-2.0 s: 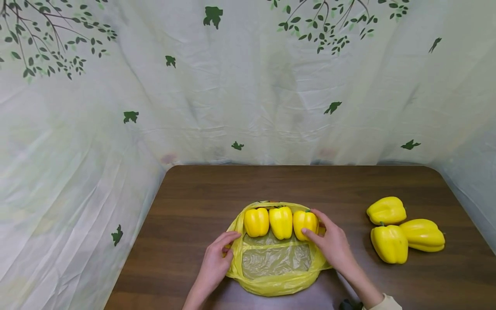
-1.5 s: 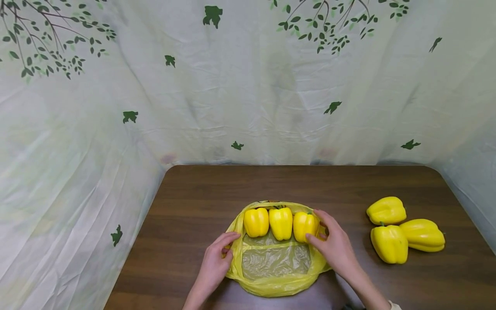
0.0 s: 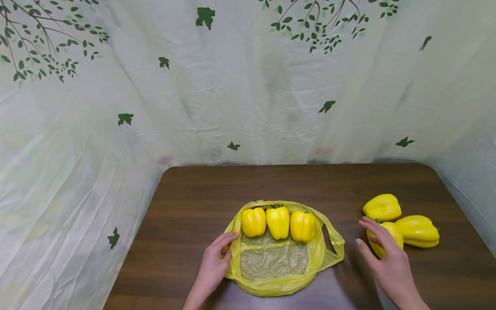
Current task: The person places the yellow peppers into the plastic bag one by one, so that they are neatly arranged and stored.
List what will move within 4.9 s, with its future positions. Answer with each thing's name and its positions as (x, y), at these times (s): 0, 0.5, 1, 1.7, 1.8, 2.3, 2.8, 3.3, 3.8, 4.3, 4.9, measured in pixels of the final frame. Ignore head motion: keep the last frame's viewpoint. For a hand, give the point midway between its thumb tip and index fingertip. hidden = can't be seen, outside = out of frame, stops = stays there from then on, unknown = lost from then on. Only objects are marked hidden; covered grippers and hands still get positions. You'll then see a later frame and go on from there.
yellow bell pepper: (385, 239) (385, 239) (385, 239) (384, 240) (384, 240) (382, 240) (379, 240) (378, 242) (376, 245) (372, 243) (355, 244)
right hand: (349, 230) (370, 229) (381, 231) (385, 232) (385, 232) (380, 230) (374, 228) (374, 232) (370, 235) (367, 233) (350, 233)

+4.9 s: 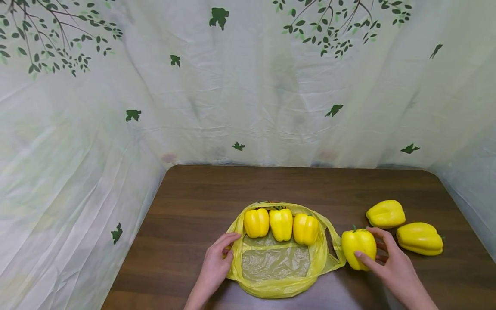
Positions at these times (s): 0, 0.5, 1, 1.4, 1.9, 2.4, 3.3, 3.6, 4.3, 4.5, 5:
yellow bell pepper: (359, 249) (347, 250) (332, 253) (317, 254) (299, 259) (287, 256) (267, 256) (262, 258) (254, 259) stops
right hand: (353, 238) (340, 239) (326, 241) (310, 245) (292, 252) (281, 250) (262, 251) (257, 252) (251, 251) stops

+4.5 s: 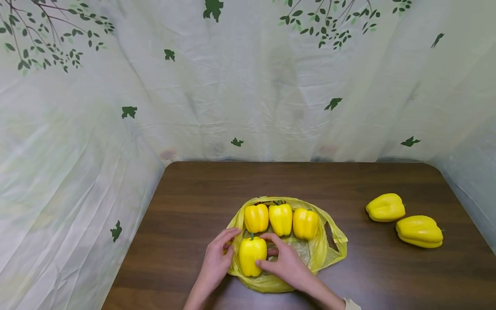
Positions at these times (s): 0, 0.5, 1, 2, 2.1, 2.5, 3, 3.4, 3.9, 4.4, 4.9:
right hand: (250, 248) (249, 246) (249, 246) (266, 245) (268, 245) (275, 248) (287, 245) (297, 242) (313, 237) (332, 236) (352, 235)

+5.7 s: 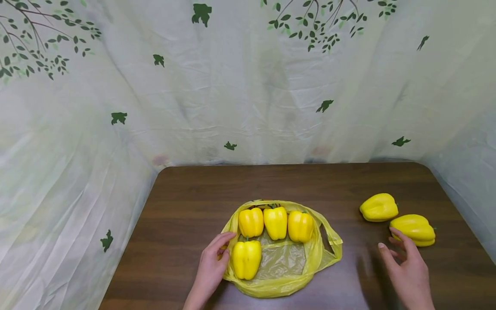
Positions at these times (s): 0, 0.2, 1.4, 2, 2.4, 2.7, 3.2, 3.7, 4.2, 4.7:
yellow bell pepper: (413, 230) (413, 230) (413, 230) (411, 230) (411, 229) (410, 228) (407, 230) (397, 232) (379, 230) (361, 232)
right hand: (377, 234) (383, 233) (420, 219) (416, 222) (414, 222) (412, 221) (407, 224) (395, 226) (377, 224) (355, 224)

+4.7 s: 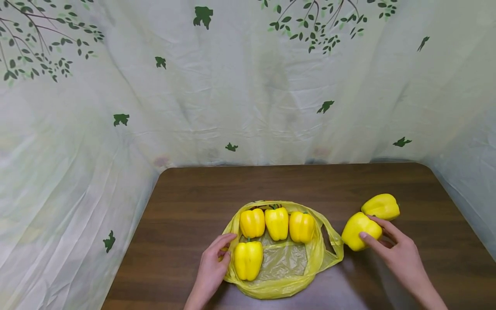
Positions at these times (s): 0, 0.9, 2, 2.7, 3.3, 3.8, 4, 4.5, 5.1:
yellow bell pepper: (362, 232) (329, 236) (301, 249) (292, 257) (281, 260) (276, 260) stops
right hand: (357, 224) (321, 229) (293, 241) (282, 249) (272, 254) (267, 256) (266, 256) (267, 254) (269, 252)

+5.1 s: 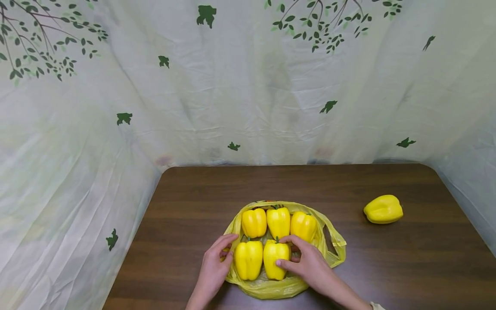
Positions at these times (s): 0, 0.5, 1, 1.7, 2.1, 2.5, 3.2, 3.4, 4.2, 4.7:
right hand: (271, 252) (272, 252) (284, 248) (307, 250) (327, 245) (343, 239) (369, 224) (373, 222) (387, 207) (388, 208)

